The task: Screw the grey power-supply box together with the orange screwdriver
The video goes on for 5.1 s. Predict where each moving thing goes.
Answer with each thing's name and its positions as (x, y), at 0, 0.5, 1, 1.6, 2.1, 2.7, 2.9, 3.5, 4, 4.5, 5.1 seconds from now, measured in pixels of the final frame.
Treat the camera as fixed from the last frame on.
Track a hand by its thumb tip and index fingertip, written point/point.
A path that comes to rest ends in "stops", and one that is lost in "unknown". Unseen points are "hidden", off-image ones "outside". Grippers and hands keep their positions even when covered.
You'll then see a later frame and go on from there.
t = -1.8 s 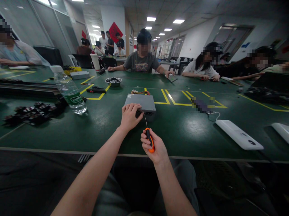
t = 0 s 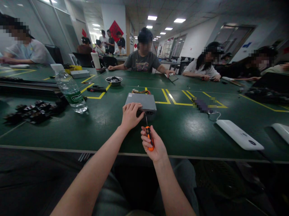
right hand: (149, 128)/(145, 128) (149, 128)/(145, 127) (148, 129)/(143, 127) (147, 129)/(141, 127) (147, 129)/(142, 128) (147, 129)/(146, 128) (148, 130)/(145, 129) (147, 132)/(143, 129) (147, 131)/(142, 128) (144, 135)/(150, 129) (146, 129)/(144, 128)

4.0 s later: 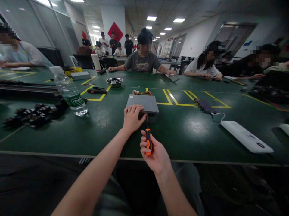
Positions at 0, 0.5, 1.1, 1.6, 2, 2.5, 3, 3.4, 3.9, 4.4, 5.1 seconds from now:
orange and black screwdriver: (148, 139) (152, 137) (149, 138) (150, 139) (158, 142) (159, 140) stops
right hand: (149, 134)/(144, 132) (147, 139)/(152, 133) (148, 132)/(146, 131) (150, 133)/(147, 131) (158, 137)/(156, 134) (159, 135)/(156, 133) (159, 135)/(157, 133) (159, 135)/(159, 133) (159, 135)/(157, 132) (160, 133)/(159, 132) (159, 133)/(156, 130)

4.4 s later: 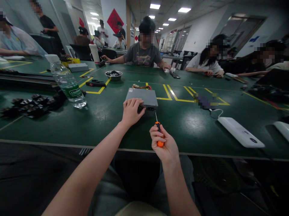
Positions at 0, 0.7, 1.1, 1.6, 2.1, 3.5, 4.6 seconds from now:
orange and black screwdriver: (159, 131) (157, 131) (157, 131) (158, 132) (159, 132) (160, 131) (153, 132)
right hand: (158, 126)/(157, 126) (157, 126)/(154, 123) (157, 126)/(157, 125) (158, 126)/(156, 125) (159, 125)/(157, 125) (160, 124)/(157, 125) (151, 125)/(150, 127)

